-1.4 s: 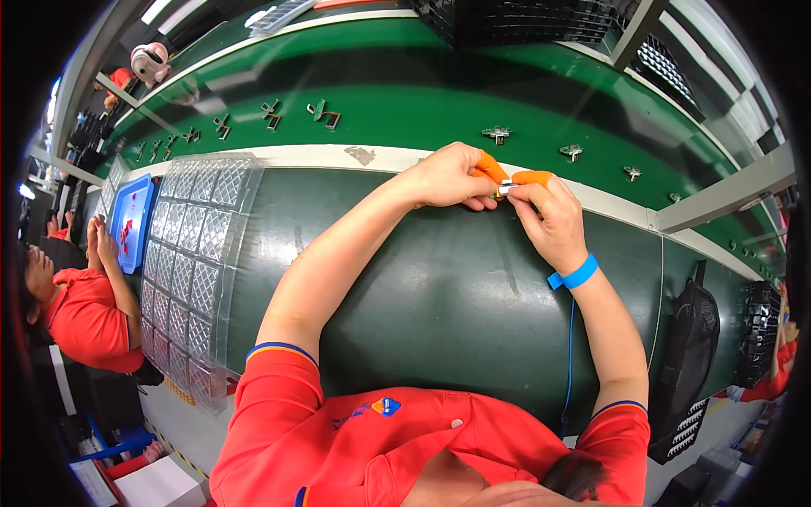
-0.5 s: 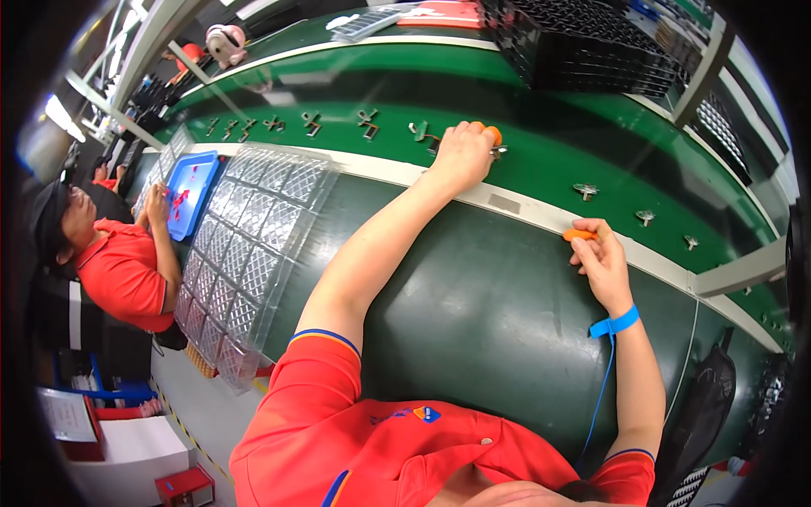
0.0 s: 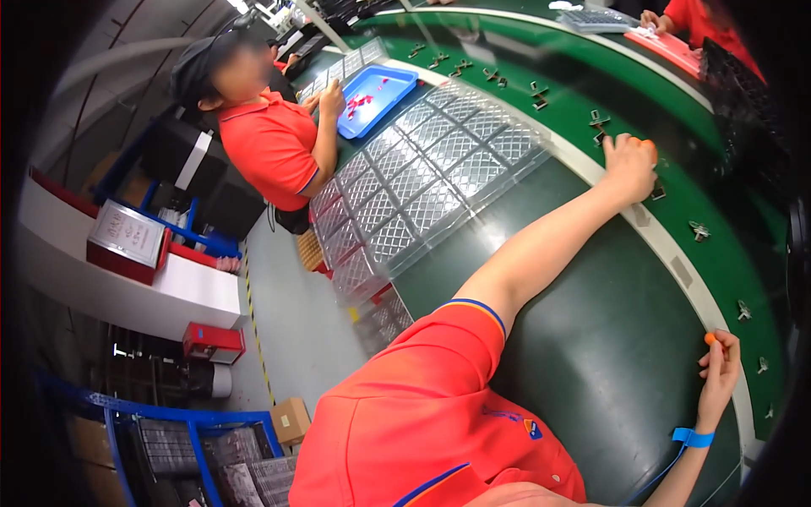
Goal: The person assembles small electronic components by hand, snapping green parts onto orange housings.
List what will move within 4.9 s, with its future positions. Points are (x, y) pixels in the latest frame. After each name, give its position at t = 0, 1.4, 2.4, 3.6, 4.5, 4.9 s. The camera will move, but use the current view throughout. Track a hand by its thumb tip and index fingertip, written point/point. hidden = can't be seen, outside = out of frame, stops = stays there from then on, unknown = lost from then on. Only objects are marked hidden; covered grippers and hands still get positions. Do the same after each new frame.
green circuit board assembly: (656, 181) (693, 301) (707, 324) (742, 292) stops
green circuit board assembly: (598, 127) (598, 127) (598, 127) (662, 180) (716, 311) (706, 327)
left hand: (648, 175)/(646, 160) (686, 290)/(689, 288) (692, 328)/(690, 314) (649, 170)/(643, 153) (700, 295)/(705, 293) (693, 319)/(696, 319)
right hand: (718, 342)/(715, 333) (690, 339)/(696, 333) (701, 334)/(713, 324) (694, 332)/(692, 320) (705, 337)/(710, 334) (703, 342)/(707, 339)

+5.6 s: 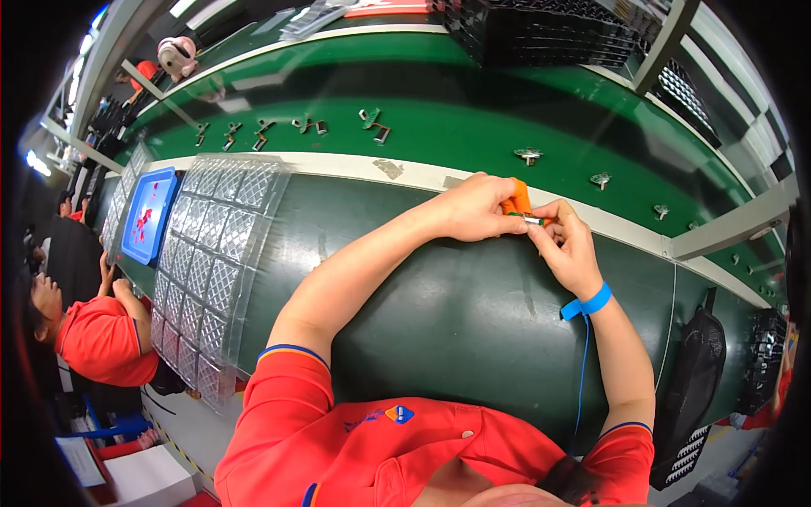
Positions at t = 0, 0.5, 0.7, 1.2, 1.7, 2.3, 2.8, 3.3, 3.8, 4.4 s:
green circuit board assembly: (531, 219) (617, 193) stops
green circuit board assembly: (374, 124) (389, 124) (395, 123) (534, 177) (521, 195) (525, 208) (527, 218) (495, 143) (562, 172) (562, 172)
green circuit board assembly: (308, 124) (308, 124) (308, 124) (308, 124) (308, 124) (308, 124) (308, 124) (308, 124) (394, 127) (525, 167)
left hand: (523, 230)/(517, 213) (405, 112)/(387, 92) (389, 126)/(374, 112) (527, 185)/(523, 177) (508, 195)/(514, 189) (512, 221)/(521, 219) (519, 226)/(514, 215) (491, 153)/(486, 136) (381, 129)/(362, 114) (515, 173)/(519, 165)
right hand: (532, 230)/(534, 211) (536, 222)/(530, 214) (537, 221)/(530, 216) (542, 218)/(538, 205) (540, 221)/(544, 215) (536, 230)/(538, 224) (531, 227)/(539, 210) (539, 214)/(541, 199) (535, 222)/(529, 217) (550, 209)/(533, 191)

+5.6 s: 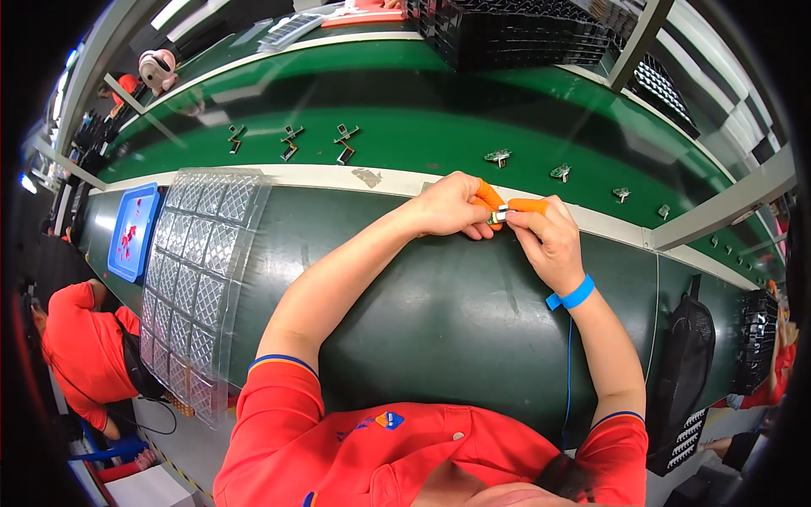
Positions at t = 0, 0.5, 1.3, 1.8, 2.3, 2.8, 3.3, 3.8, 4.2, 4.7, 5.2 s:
green circuit board assembly: (499, 215) (512, 215) (508, 217) (457, 148) (515, 160) stops
green circuit board assembly: (345, 143) (345, 143) (345, 143) (345, 143) (393, 134) (485, 194) (469, 182) (494, 199) (493, 198) (502, 193) (467, 126)
left hand: (489, 214)/(498, 211) (497, 222)/(499, 215) (501, 228)/(491, 213) (451, 153)/(450, 133) (421, 137)/(417, 131) (518, 181)/(517, 169) (491, 179)/(498, 163) (488, 198)/(494, 195) (494, 203)/(499, 200) (497, 207)/(491, 195) (462, 141)/(457, 126)
right hand: (518, 226)/(516, 217) (516, 218)/(521, 201) (513, 224)/(508, 215) (519, 215)/(513, 200) (535, 209)/(525, 203) (538, 197)/(526, 183) (518, 205)/(509, 194) (516, 214)/(520, 207) (513, 211)/(516, 207) (506, 219)/(511, 202) (510, 207)/(507, 198)

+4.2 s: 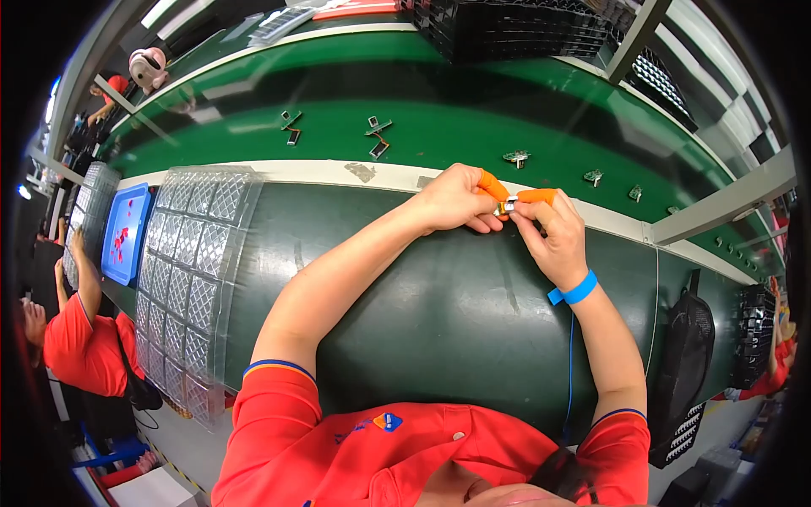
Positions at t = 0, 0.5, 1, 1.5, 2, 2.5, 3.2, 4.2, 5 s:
green circuit board assembly: (506, 207) (518, 201) (479, 125) (495, 142) stops
green circuit board assembly: (378, 136) (378, 136) (378, 136) (424, 136) (517, 161) (508, 177) (490, 196) (486, 183) (464, 142)
green circuit board assembly: (291, 127) (291, 127) (291, 127) (291, 127) (291, 127) (291, 127) (291, 127) (291, 127) (397, 110)
left hand: (499, 204)/(504, 201) (502, 208)/(496, 196) (466, 137)/(460, 122) (415, 134)/(404, 121) (503, 161)/(497, 153) (485, 173)/(494, 166) (490, 194)/(499, 193) (486, 193)/(480, 176) (409, 120)/(400, 111)
right hand: (519, 213)/(523, 209) (511, 220)/(516, 203) (516, 208)/(512, 198) (516, 210)/(511, 205) (520, 208)/(516, 192) (522, 209)/(524, 200) (517, 207)/(517, 198) (503, 202)/(505, 185) (499, 201)/(493, 193)

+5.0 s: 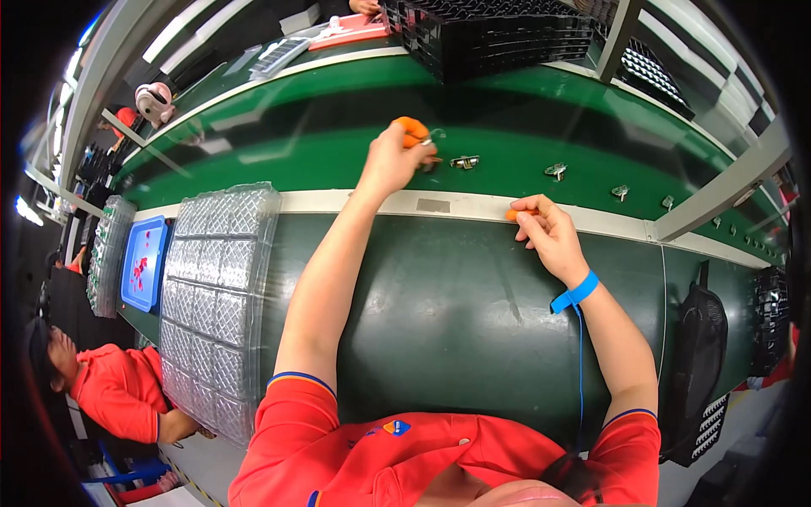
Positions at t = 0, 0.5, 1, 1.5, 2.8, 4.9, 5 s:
green circuit board assembly: (432, 142) (504, 182) (492, 211) (498, 209) (431, 197) stops
left hand: (431, 146)/(421, 137) (496, 181)/(497, 175) (494, 205)/(501, 204) (507, 218)/(503, 215) (525, 222)/(523, 211) (525, 225)/(513, 227) (525, 225)/(512, 228)

